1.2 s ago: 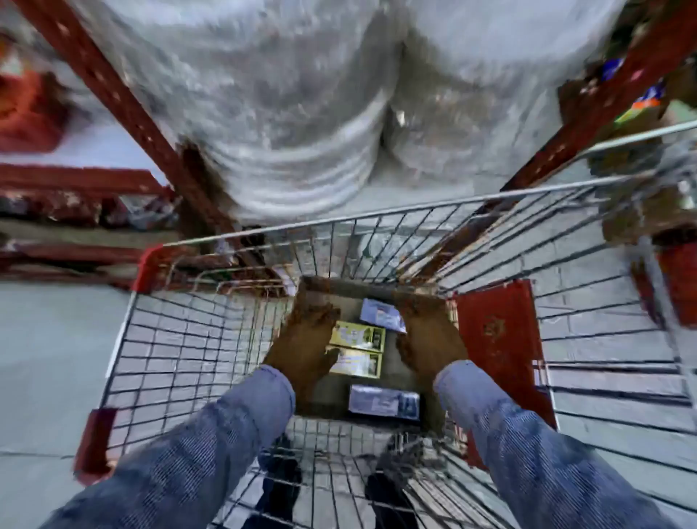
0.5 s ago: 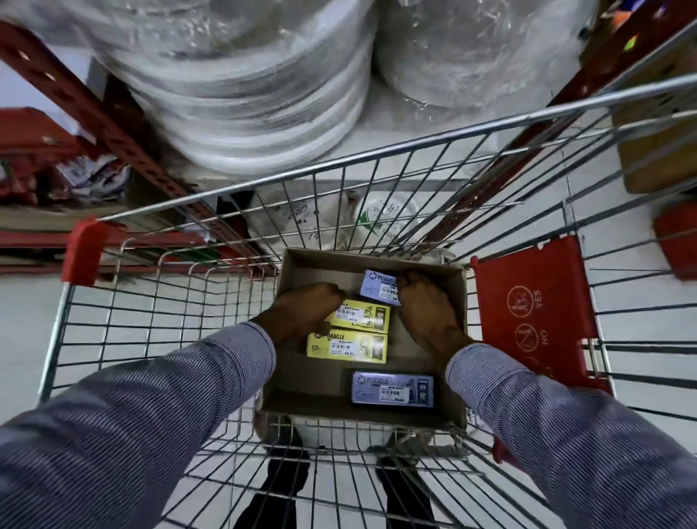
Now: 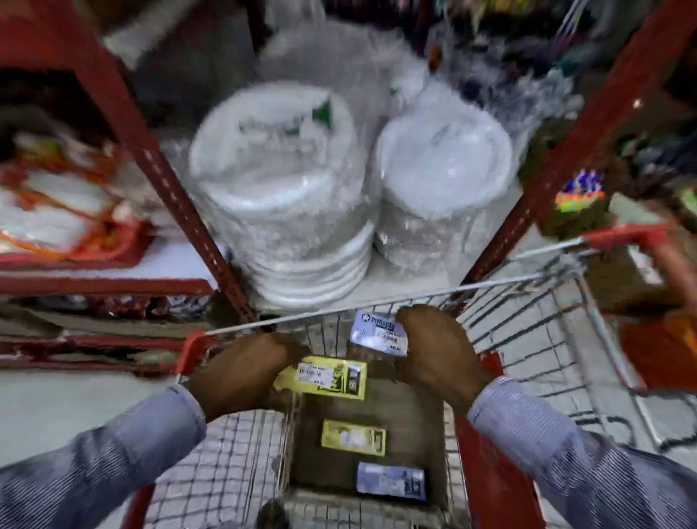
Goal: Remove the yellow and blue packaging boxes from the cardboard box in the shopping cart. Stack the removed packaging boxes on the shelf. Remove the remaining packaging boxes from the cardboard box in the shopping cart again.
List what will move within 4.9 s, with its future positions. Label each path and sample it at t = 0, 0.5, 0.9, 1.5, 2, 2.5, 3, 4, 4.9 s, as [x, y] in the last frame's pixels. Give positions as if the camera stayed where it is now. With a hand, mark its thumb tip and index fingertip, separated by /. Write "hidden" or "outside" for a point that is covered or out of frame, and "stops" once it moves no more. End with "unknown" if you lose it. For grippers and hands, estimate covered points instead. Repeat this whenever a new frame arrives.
yellow packaging box: [323, 377] outside hidden outside outside outside stops
blue packaging box: [380, 333] hidden hidden hidden outside hidden hidden hidden hidden
yellow packaging box: [353, 437] hidden hidden hidden hidden hidden hidden [364, 438] [267, 192]
blue packaging box: [391, 480] hidden hidden hidden hidden hidden hidden [378, 475] [402, 276]
left hand: [297, 405]/[313, 362] [146, 67]/outside unknown
right hand: [394, 357]/[401, 334] outside unknown

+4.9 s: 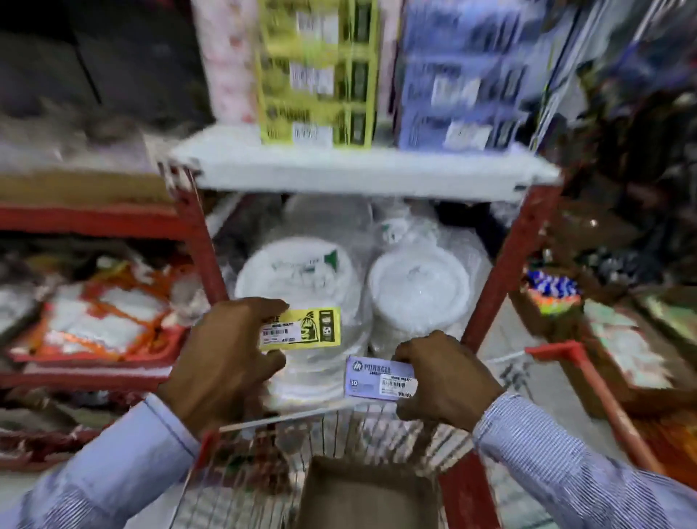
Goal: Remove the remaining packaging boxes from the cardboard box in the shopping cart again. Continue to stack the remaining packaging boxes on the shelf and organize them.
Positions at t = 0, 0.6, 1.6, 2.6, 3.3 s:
yellow packaging box: [300, 328] outside outside outside outside
blue packaging box: [382, 378] outside outside outside outside
left hand: [281, 360]/[283, 307] [258, 25]/outside [292, 21]/outside [325, 41]/outside [419, 66]/outside
right hand: [399, 410]/[407, 378] [514, 40]/outside [384, 16]/outside [380, 26]/outside [485, 42]/outside

